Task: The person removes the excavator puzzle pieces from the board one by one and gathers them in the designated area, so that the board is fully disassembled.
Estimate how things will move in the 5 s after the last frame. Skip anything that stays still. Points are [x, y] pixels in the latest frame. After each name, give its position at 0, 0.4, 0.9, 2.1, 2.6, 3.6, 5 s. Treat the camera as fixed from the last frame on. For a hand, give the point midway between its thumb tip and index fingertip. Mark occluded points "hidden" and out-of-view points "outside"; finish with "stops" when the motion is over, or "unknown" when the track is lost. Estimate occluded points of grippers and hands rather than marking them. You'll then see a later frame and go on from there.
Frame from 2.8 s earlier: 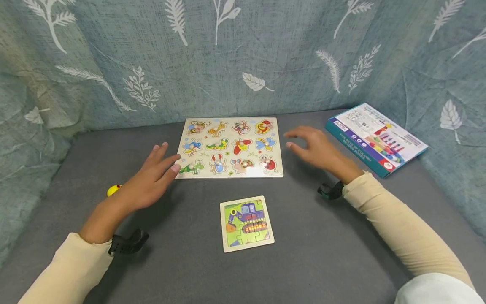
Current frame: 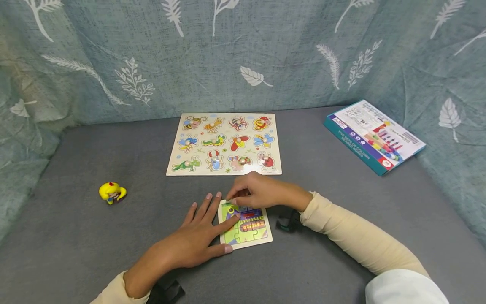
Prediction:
green corner puzzle piece with excavator arm: [229, 209] [229, 209] [229, 209] [229, 209] [229, 206] [231, 207] [248, 195]
right hand: [221, 200] [220, 202] [220, 201] [217, 200] [216, 196] [221, 200] [237, 188]

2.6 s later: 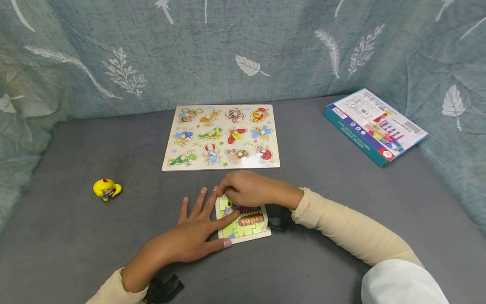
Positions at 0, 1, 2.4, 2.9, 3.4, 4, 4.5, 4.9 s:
green corner puzzle piece with excavator arm: [226, 202] [228, 202] [246, 191] [262, 189] [272, 191] [278, 191] [277, 190] [277, 195]
right hand: [213, 192] [218, 195] [234, 183] [249, 181] [258, 183] [266, 185] [264, 184] [260, 181]

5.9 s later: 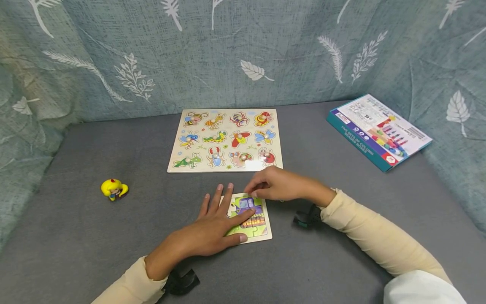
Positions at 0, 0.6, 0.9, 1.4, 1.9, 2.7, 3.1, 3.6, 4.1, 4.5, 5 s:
green and purple edge puzzle piece: [242, 203] [242, 203] [242, 203] [242, 203] [242, 203] [240, 204] [240, 203] [241, 202] [243, 202] [248, 192] [255, 191]
right hand: [240, 194] [232, 198] [230, 199] [230, 200] [229, 199] [228, 199] [228, 199] [230, 196] [231, 193] [237, 185] [244, 183]

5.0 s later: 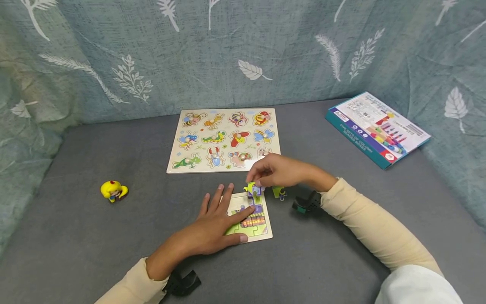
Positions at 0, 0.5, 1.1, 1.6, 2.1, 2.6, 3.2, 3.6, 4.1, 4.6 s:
green and purple edge puzzle piece: [254, 190] [272, 183] [292, 180] [295, 185] stops
right hand: [244, 182] [260, 178] [278, 174] [282, 178] [282, 179] [281, 180] [280, 179] [273, 172] [260, 171] [253, 177]

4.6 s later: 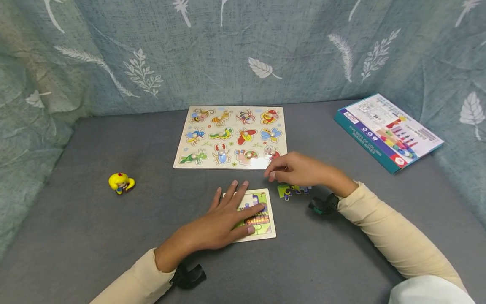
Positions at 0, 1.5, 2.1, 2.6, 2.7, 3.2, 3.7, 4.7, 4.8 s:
right hand: [259, 176] [243, 193] [241, 194] [240, 194] [241, 194] [240, 195] [240, 198] [244, 189] [245, 191]

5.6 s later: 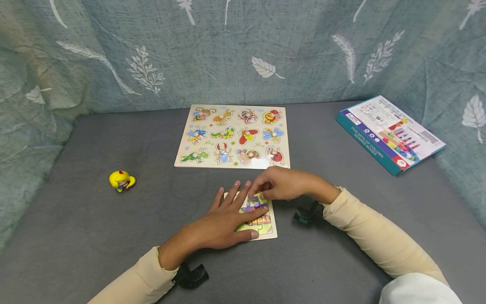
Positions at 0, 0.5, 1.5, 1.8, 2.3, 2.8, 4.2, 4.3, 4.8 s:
corner puzzle piece with purple cab: [260, 198] [260, 200] [279, 189] [283, 187] [297, 181] [309, 179] [319, 188] stops
right hand: [246, 195] [247, 197] [263, 183] [267, 182] [281, 178] [292, 175] [303, 182] stops

